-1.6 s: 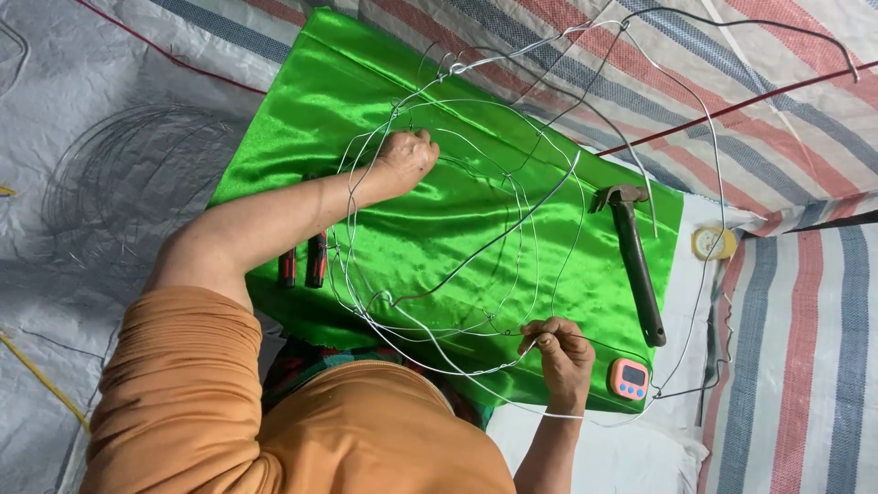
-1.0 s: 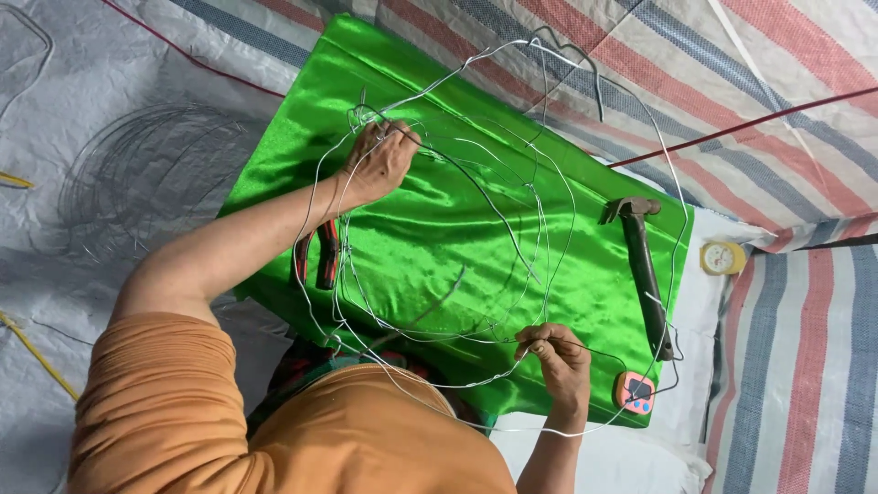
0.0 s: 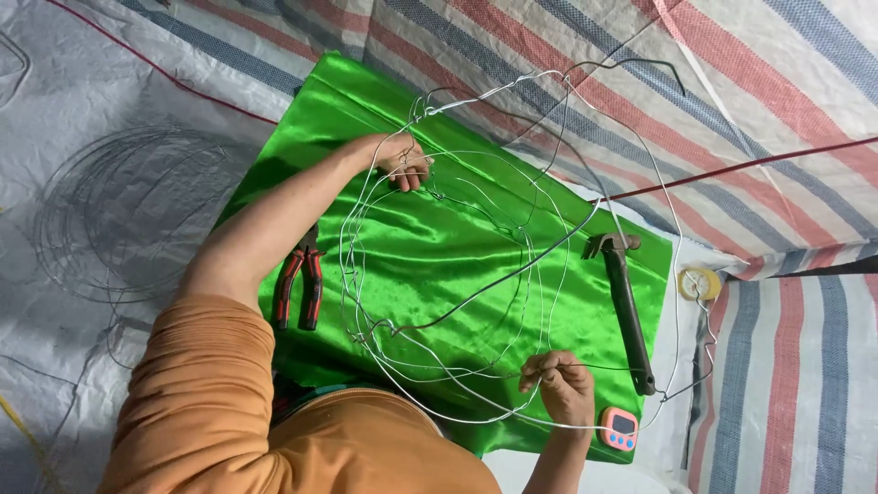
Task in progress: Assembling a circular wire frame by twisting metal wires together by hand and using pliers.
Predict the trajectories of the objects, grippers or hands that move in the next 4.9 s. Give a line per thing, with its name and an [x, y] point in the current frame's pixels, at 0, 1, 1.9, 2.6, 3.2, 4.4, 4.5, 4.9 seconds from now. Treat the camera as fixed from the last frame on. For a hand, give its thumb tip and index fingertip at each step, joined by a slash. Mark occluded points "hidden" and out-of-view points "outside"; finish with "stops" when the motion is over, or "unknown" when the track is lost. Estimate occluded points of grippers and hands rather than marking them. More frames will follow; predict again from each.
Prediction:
circular wire frame: [487, 261] [483, 270] [499, 289] [507, 287] [516, 287] [505, 292] [504, 293] [510, 298]
left hand: [429, 167]/[426, 179] [430, 174]/[439, 189] [402, 200]/[425, 200] [405, 196]/[423, 202] [402, 199]/[406, 195] [413, 216]/[409, 206] [414, 214]/[409, 205] [416, 211]/[405, 211]
right hand: [549, 372]/[542, 368] [555, 382]/[550, 378] [572, 398]/[567, 394] [574, 400]/[570, 395] [572, 402]/[568, 400] [572, 411]/[569, 410] [572, 412]/[568, 410] [578, 421]/[573, 416]

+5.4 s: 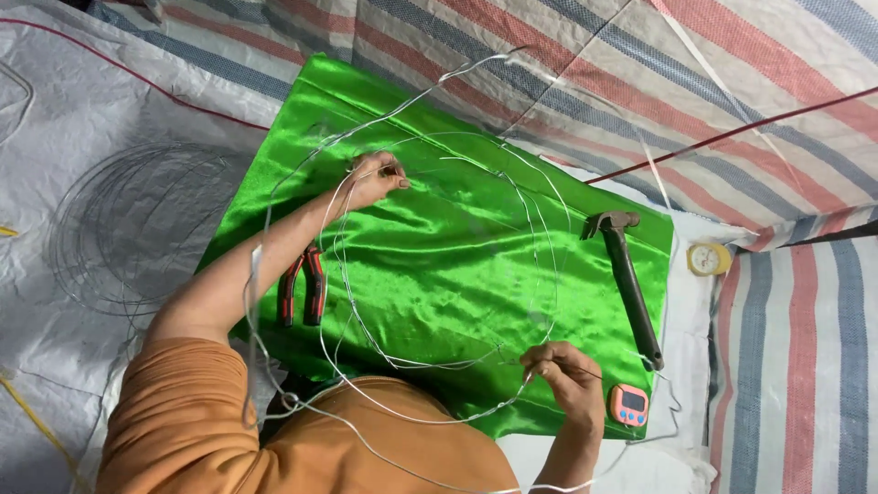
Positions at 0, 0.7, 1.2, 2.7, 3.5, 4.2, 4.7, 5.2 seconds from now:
circular wire frame: [460, 272] [476, 228] [483, 226] [483, 223] [485, 210] [508, 216] [490, 213] [495, 228]
left hand: [408, 182]/[402, 178] [425, 197]/[418, 167] [388, 209]/[386, 183] [373, 288]/[373, 289] [364, 298]/[379, 266] [393, 280]/[396, 273] [374, 253]/[359, 186] [413, 239]/[428, 220]
right hand: [541, 367]/[537, 362] [542, 335]/[542, 331] [543, 334]/[544, 328] [544, 329]/[546, 326] [532, 329]/[533, 327] [535, 338]/[535, 336] [525, 336]/[525, 336] [524, 337]/[522, 327]

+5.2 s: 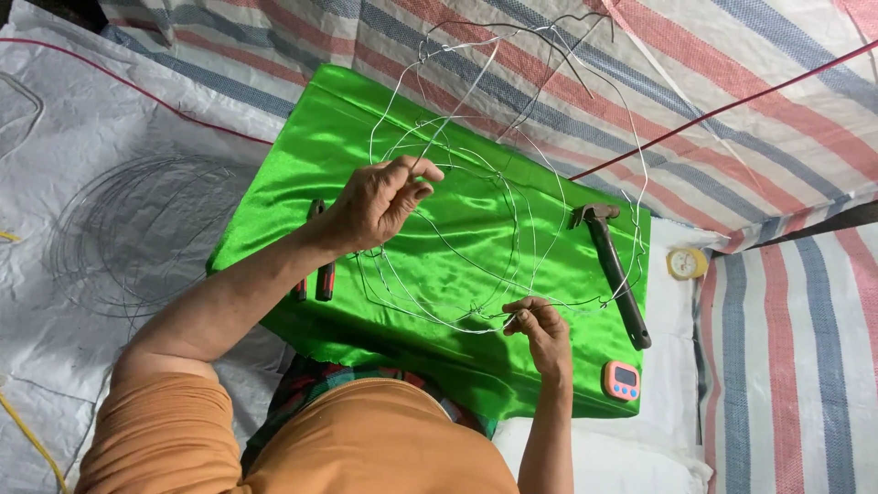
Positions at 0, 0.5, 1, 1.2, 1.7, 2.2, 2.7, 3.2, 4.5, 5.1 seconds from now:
left hand: [427, 192]/[440, 177] [426, 191]/[441, 183] [429, 190]/[442, 184] [442, 204]/[463, 182] [437, 203]/[455, 190] [448, 215]/[463, 201] [379, 104]/[381, 111] [498, 73]/[489, 71] [473, 42]/[467, 44] [519, 58]/[537, 15]
right hand: [522, 311]/[519, 303] [657, 315]/[676, 285] [663, 216]/[651, 216] [711, 217]/[697, 214] [640, 222]/[634, 215] [590, 79]/[610, 42] [510, 52]/[508, 39] [515, 45]/[511, 48] [601, 56]/[601, 64] [580, 49]/[580, 51]

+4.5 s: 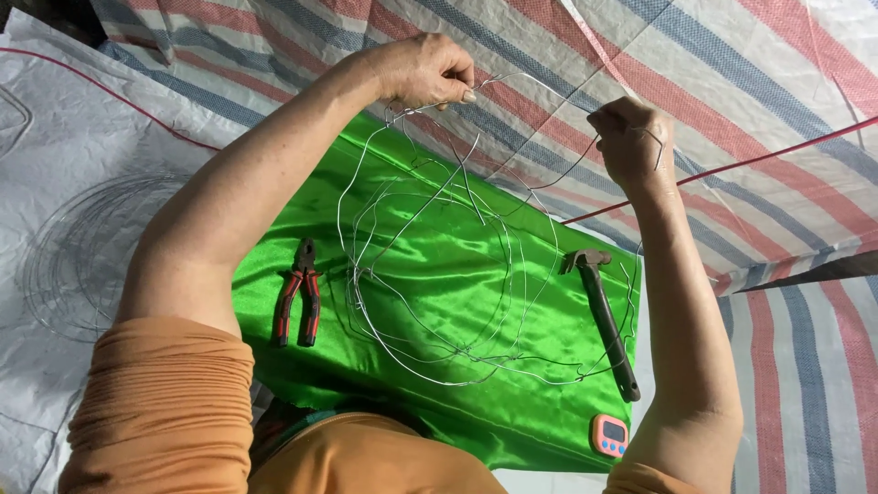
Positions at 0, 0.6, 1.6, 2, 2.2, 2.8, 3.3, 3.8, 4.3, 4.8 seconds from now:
left hand: [467, 98]/[461, 99] [512, 119]/[531, 77] [552, 106]/[572, 111] [571, 123]/[559, 120] [575, 111]/[565, 112] [565, 110]/[560, 110] [570, 108]/[560, 113] [566, 104]/[552, 108] [565, 99]/[551, 110] [568, 106]/[555, 110]
right hand: [594, 117]/[593, 124] [573, 109]/[573, 111] [619, 102]/[585, 107] [603, 111]/[577, 116] [594, 113]/[580, 119] [606, 108]/[579, 105] [571, 113]/[562, 119] [566, 139]/[568, 110] [544, 182]/[556, 145] [561, 190]/[569, 173]

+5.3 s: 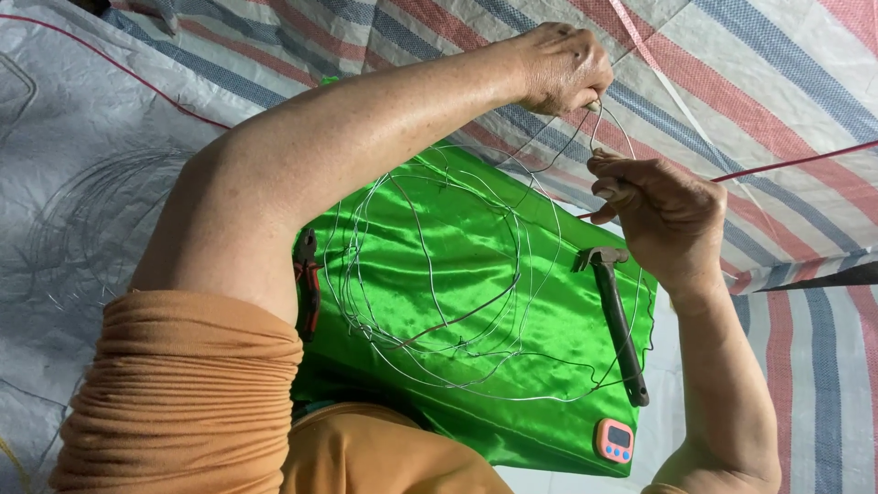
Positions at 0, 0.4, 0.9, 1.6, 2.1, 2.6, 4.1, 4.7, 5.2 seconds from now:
circular wire frame: [477, 261] [471, 260] [473, 262] [473, 260] [481, 260] [475, 271] [476, 295] [471, 286] [471, 289]
left hand: [594, 89]/[582, 95] [589, 96]/[581, 97] [592, 92]/[582, 95] [597, 98]/[590, 100] [465, 171]/[482, 165] [438, 146]/[443, 147] [453, 188]/[471, 147] [438, 140]/[458, 120] [459, 149]/[463, 129]
right hand: [609, 178]/[599, 183] [608, 182]/[594, 180] [623, 162]/[613, 165] [611, 167]/[634, 131] [656, 131]/[640, 133] [654, 137]/[636, 141] [625, 197]/[551, 166] [579, 198]/[571, 163] [781, 189]/[758, 150]

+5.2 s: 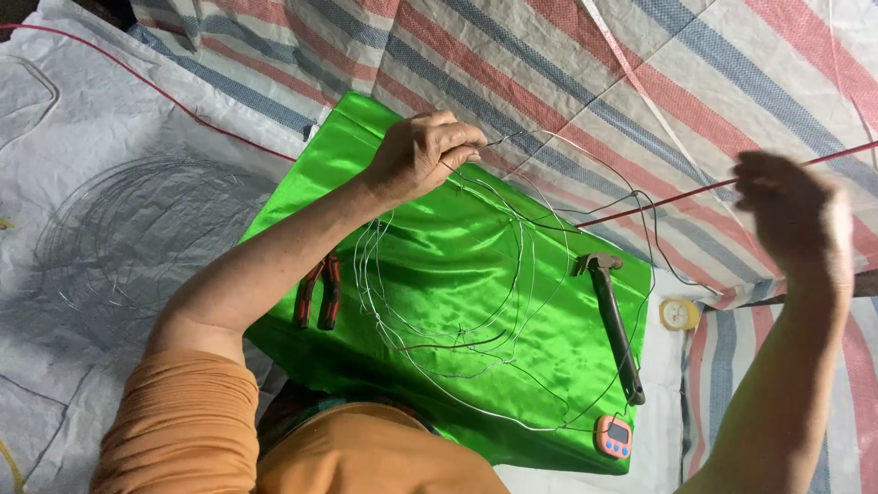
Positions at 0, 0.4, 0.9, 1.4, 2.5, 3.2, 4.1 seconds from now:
circular wire frame: [487, 281] [488, 271] [488, 267] [489, 256] [480, 240] [491, 246] [492, 240]
left hand: [478, 156]/[483, 137] [470, 140]/[487, 127] [465, 135]/[477, 130] [466, 127]/[469, 112] [362, 289]/[364, 278] [387, 282]/[383, 276] [383, 257]/[394, 259]
right hand: [756, 195]/[735, 162] [627, 181]/[618, 170] [622, 166]/[618, 156] [715, 344]/[693, 347] [427, 334]/[419, 306] [421, 317]/[418, 295] [385, 288]/[381, 277]

